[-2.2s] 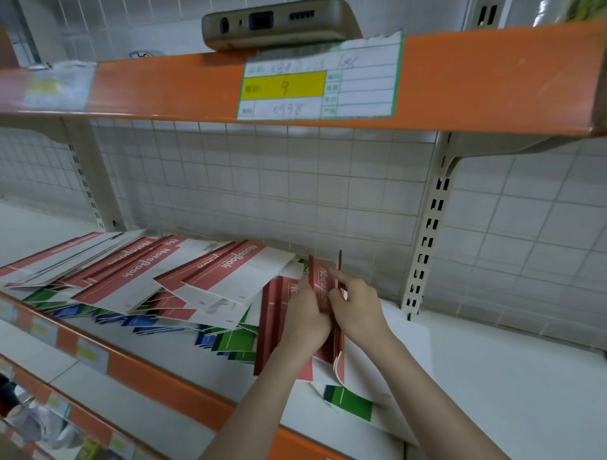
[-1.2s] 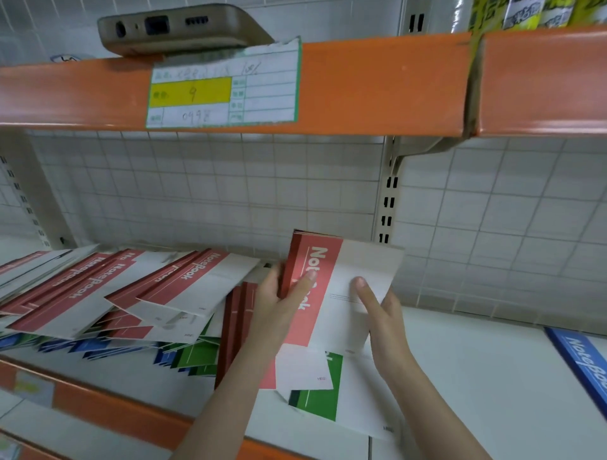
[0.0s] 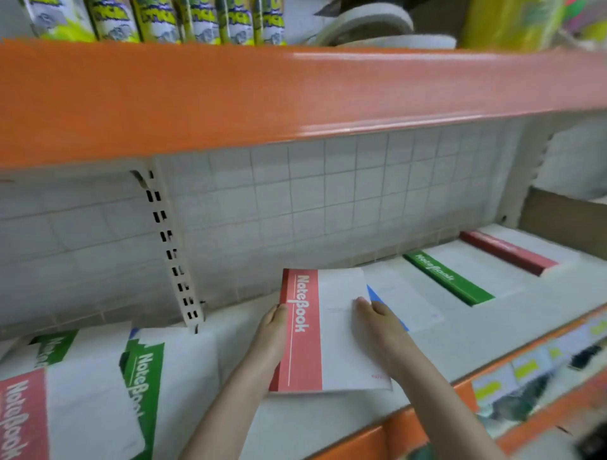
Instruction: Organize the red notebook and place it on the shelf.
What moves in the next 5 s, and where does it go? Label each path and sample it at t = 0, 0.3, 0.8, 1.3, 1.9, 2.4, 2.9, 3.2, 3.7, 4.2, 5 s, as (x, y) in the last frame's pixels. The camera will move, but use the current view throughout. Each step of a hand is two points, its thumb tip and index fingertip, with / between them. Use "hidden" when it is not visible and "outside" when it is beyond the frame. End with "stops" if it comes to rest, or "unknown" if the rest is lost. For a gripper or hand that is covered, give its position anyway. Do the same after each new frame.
bunch of red and white notebooks: (329, 330) (425, 328) outside outside (595, 279) (548, 251) (522, 245) (518, 245) (513, 249) (514, 249) (516, 245)
left hand: (280, 300)/(299, 304) (378, 293)/(396, 303) outside outside (569, 246)/(575, 256) (520, 247)/(539, 251) (506, 240)/(510, 249) (500, 237)/(502, 245) (494, 241)/(492, 244) (496, 239)/(494, 247) (493, 248)/(479, 243)
right hand: (360, 298)/(351, 312) (467, 312)/(475, 319) outside outside outside (562, 226)/(572, 234) (538, 225)/(532, 228) (533, 229)/(529, 223) (531, 235)/(521, 227) (531, 233)/(519, 222) (515, 236)/(497, 220)

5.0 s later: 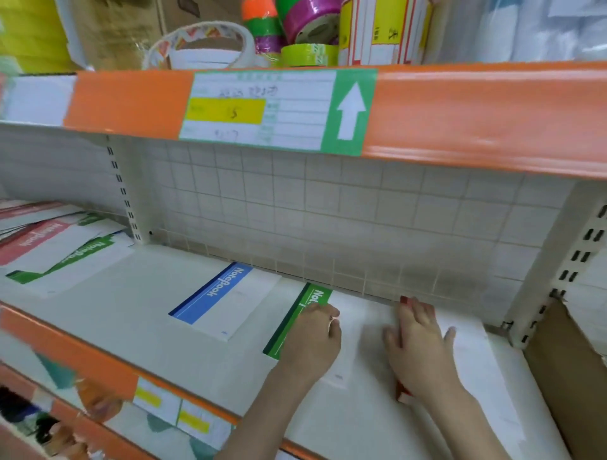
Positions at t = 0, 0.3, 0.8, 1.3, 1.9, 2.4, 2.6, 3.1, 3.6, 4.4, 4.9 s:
left hand: (334, 314)/(338, 303) (222, 305)/(229, 289) (39, 312)/(51, 297) outside outside (5, 235)/(17, 227) (10, 229)/(19, 225) (4, 218)/(21, 213) (18, 225)/(37, 218) (20, 225)/(35, 216) (10, 223)/(28, 219)
right hand: (387, 323)/(396, 295) (263, 312)/(273, 286) (71, 317)/(90, 291) outside/(0, 291) outside/(10, 243) (19, 248)/(42, 240) (17, 243)/(38, 236) (1, 231)/(32, 229) (38, 221)/(50, 208) (7, 225)/(16, 230) (30, 215)/(46, 195)

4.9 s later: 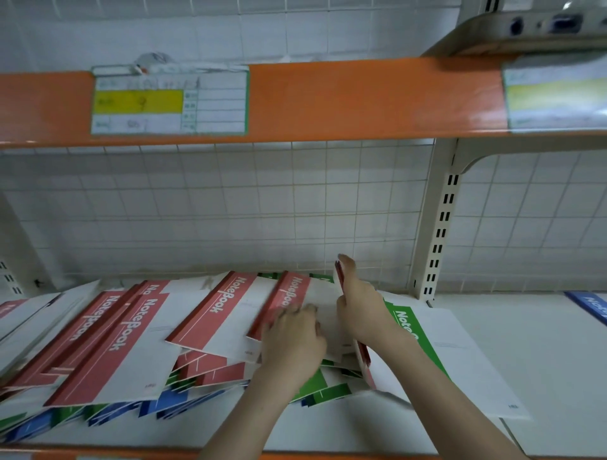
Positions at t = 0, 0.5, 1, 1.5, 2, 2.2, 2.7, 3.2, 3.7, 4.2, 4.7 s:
bunch of red and white notebooks: (351, 330) (332, 317) (317, 303) (287, 269) (311, 285) (350, 300) (533, 336) outside outside outside outside
left hand: (317, 317)/(315, 303) (305, 314)/(300, 304) (293, 308)/(290, 288) (267, 260)/(265, 248) (285, 279)/(286, 272) (318, 275)/(326, 282) (485, 301)/(492, 304) outside outside outside outside
right hand: (346, 295)/(339, 259) (343, 277)/(331, 262) (335, 283)/(349, 268) (305, 261)/(310, 244) (338, 279)/(338, 287) (378, 289)/(376, 294) (580, 333)/(581, 338) outside outside outside outside

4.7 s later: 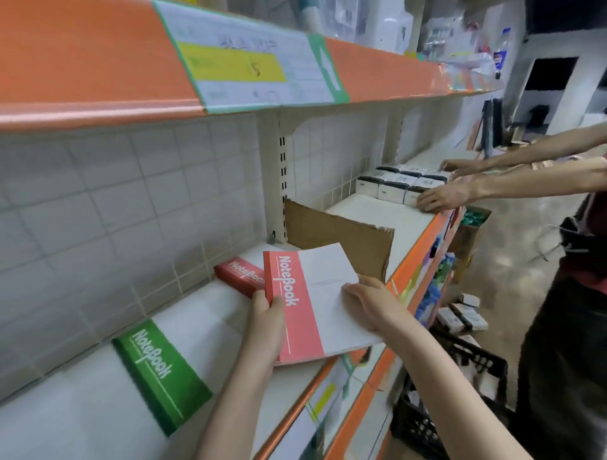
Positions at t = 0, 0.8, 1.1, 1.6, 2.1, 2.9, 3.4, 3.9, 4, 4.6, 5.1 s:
bunch of red and white notebooks: (318, 303) (284, 255) (286, 258) (287, 265) (281, 269) (281, 268) (284, 265) (285, 265) (285, 265) hidden hidden
left hand: (278, 292)/(283, 286) (238, 269)/(251, 278) (242, 268)/(247, 277) (242, 275)/(245, 286) (239, 280)/(245, 284) (243, 280)/(251, 290) (245, 277)/(249, 286) (192, 306)/(168, 308) (162, 335)/(132, 338) outside unknown
right hand: (346, 286)/(337, 287) (288, 242)/(295, 248) (286, 243)/(285, 249) (287, 247)/(285, 248) (282, 257)/(281, 256) (283, 254)/(282, 259) (283, 256)/(281, 245) (237, 273)/(225, 264) (213, 293)/(198, 279) outside unknown

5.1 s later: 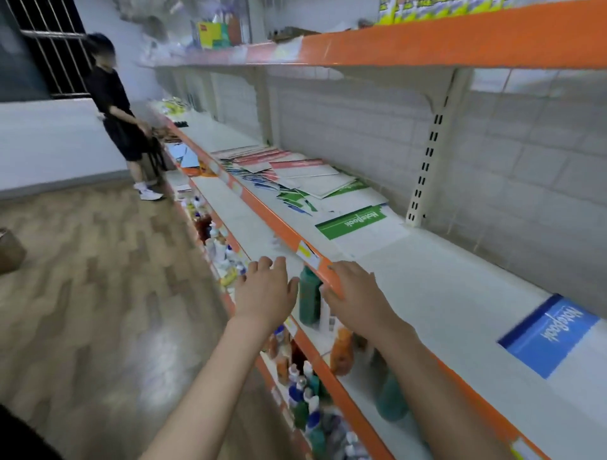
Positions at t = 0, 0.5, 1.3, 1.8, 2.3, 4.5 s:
bunch of red and white notebooks: (303, 169) (303, 169) (303, 169) (303, 169) (302, 174) (288, 171)
left hand: (295, 272)/(283, 256) (227, 237)/(219, 223) (234, 177)/(230, 165) (248, 158)/(252, 150) (268, 155)/(274, 150) (283, 144)/(285, 150)
right hand: (322, 282)/(326, 265) (254, 231)/(257, 216) (258, 165)/(260, 157) (275, 156)/(283, 153) (290, 155)/(294, 154) (274, 146)/(280, 143)

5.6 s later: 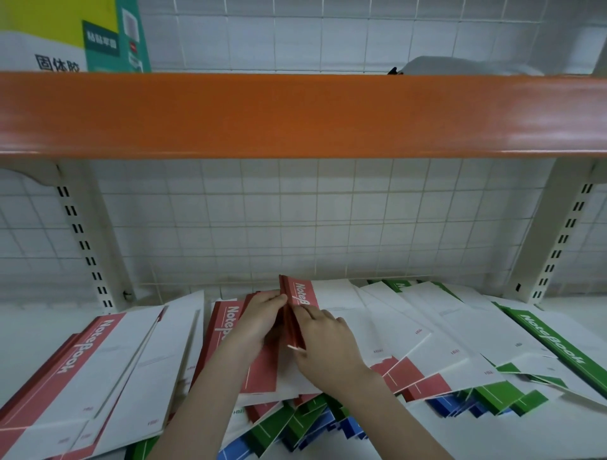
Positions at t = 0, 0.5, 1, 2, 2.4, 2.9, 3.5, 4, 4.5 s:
bunch of red and white notebooks: (327, 327) (326, 325) (307, 329) (303, 292) (319, 288) (451, 311) outside outside outside
left hand: (287, 297)/(300, 299) (287, 334)/(254, 321) (265, 318)/(258, 304) (295, 289)/(288, 284) (313, 290)/(306, 286) (411, 281)/(423, 291) outside outside outside
right hand: (294, 337)/(289, 299) (296, 321)/(295, 293) (273, 326)/(278, 297) (335, 288)/(327, 280) (354, 282)/(343, 294) (500, 308)/(489, 324) outside outside outside

